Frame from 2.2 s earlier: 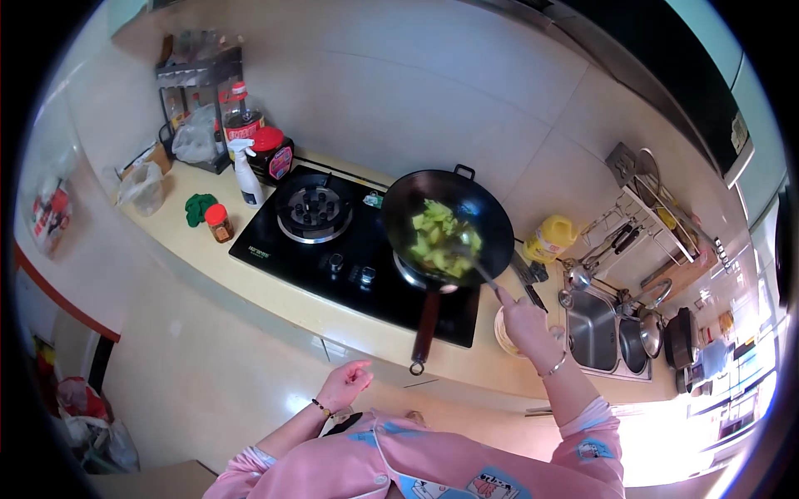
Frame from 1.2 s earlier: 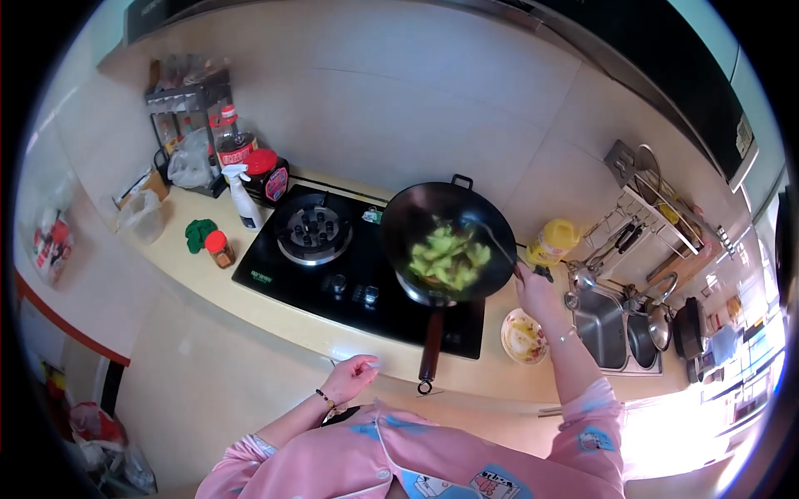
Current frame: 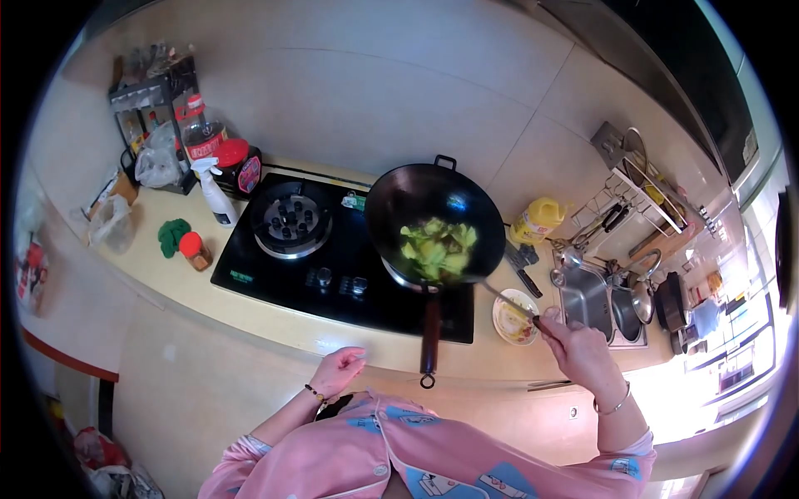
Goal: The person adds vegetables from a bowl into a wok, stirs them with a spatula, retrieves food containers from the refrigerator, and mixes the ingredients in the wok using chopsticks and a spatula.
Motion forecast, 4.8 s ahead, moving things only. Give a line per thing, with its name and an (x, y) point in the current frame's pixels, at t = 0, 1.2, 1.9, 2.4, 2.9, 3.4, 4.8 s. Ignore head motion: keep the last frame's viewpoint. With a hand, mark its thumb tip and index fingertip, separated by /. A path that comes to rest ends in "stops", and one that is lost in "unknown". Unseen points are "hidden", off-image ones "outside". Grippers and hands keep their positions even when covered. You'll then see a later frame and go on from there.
metal spatula with wooden handle: (494, 292) (474, 269) (457, 260) (486, 228) (463, 253) (502, 291) (463, 248)
left hand: (363, 363)/(363, 354) (364, 365)/(364, 355) (358, 366)/(357, 358) (354, 368)/(354, 358) (351, 371)/(352, 362) (360, 370)/(361, 360) (431, 377)/(428, 379)
right hand: (556, 343)/(545, 324) (505, 309)/(503, 292) (481, 299)/(481, 287) (503, 263)/(506, 249) (479, 281)/(473, 266) (545, 328)/(538, 312) (476, 283)/(473, 264)

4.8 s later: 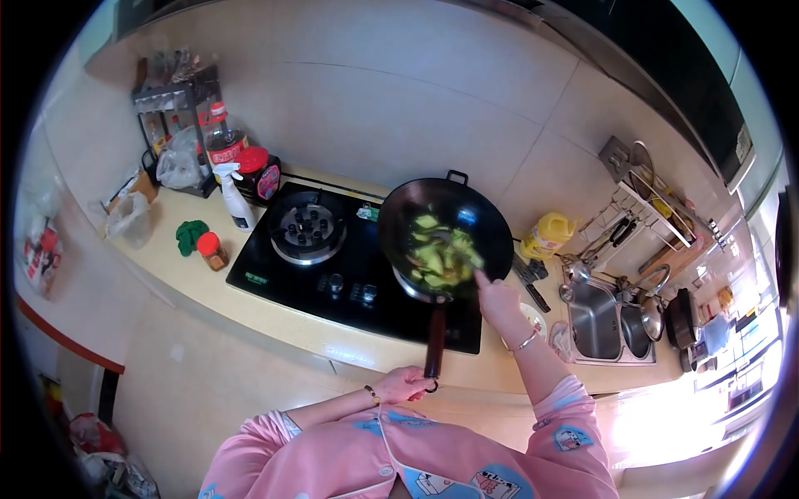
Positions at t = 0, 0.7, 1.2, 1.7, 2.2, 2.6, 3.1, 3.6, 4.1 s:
metal spatula with wooden handle: (471, 258) (474, 267) (480, 262) (482, 292) (487, 273) (469, 297) (499, 304) (476, 259) (480, 284)
right hand: (482, 293)/(479, 274) (492, 299)/(486, 280) (503, 299)/(501, 281) (504, 331)/(506, 313) (502, 299)/(499, 291) (504, 348)/(504, 332) (541, 349)/(535, 328) (490, 290)/(491, 272) (514, 328)/(502, 307)

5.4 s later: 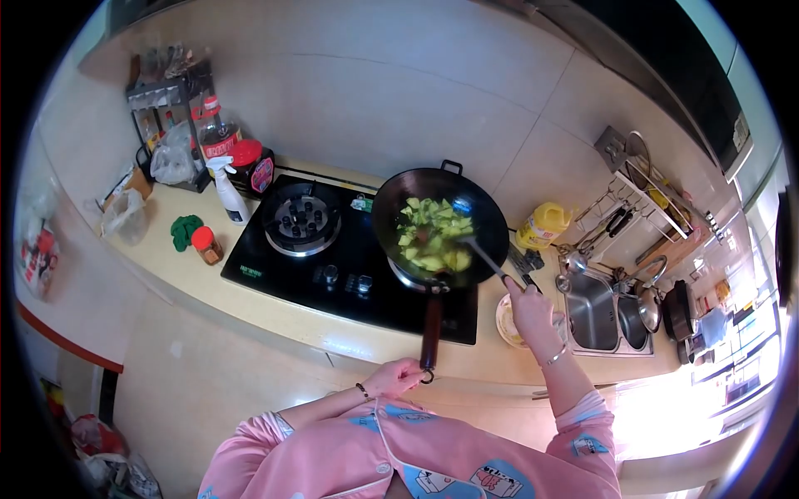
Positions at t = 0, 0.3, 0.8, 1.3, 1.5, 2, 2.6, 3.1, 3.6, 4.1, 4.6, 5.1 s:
metal spatula with wooden handle: (487, 258) (471, 264) (469, 263) (468, 247) (484, 228) (459, 244) (468, 281) (461, 268) (475, 270) (468, 271) hidden hidden
left hand: (422, 378)/(421, 371) (417, 379)/(420, 370) (409, 378)/(412, 364) (407, 378)/(407, 366) (408, 377)/(410, 365) (412, 382)/(414, 370) (410, 378)/(411, 367) (408, 378)/(413, 366) (405, 373)/(407, 361) (376, 379)/(376, 367) (269, 474)/(258, 468) unknown
right hand: (520, 302)/(510, 280) (492, 293)/(488, 274) (483, 287)/(484, 271) (478, 270)/(480, 253) (494, 262)/(501, 249) (470, 256)/(473, 242) (512, 316)/(508, 301) (498, 304)/(497, 286) (517, 311)/(513, 294) (494, 322)/(506, 294) (370, 345)/(371, 334) (197, 485)/(194, 480)

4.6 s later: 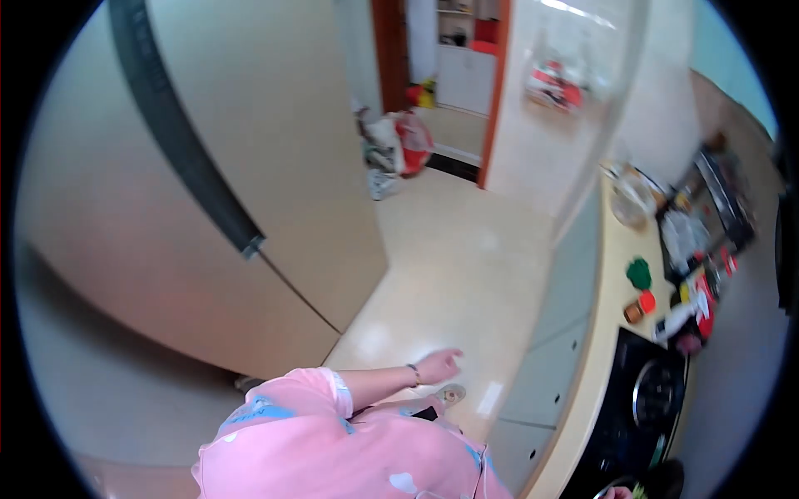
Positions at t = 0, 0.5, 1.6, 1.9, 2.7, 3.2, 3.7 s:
right refrigerator door: (281, 150) (266, 135) (280, 53) (328, 44) (396, 45) (410, 47) (400, 42)
left hand: (459, 369)/(461, 357) (258, 222)/(243, 218) (317, 246)/(317, 230) (333, 261)/(339, 254) (357, 284)/(361, 279) (365, 282)/(368, 269) (261, 174)/(249, 170)
right hand: (611, 490)/(615, 489) (495, 313)/(496, 309) (322, 207)/(322, 165) (357, 199)/(379, 151) (430, 186)/(464, 159) (441, 183)/(471, 160) (437, 168)/(454, 145)

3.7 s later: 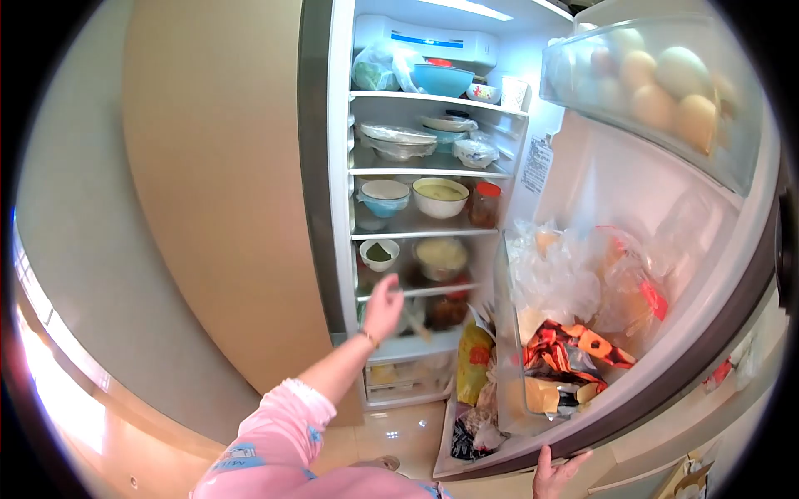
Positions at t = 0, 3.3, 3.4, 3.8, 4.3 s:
right refrigerator door: (630, 262) (658, 224) stops
plastic-wrapped white plate of greens: (398, 133) hidden hidden (420, 138) (423, 241)

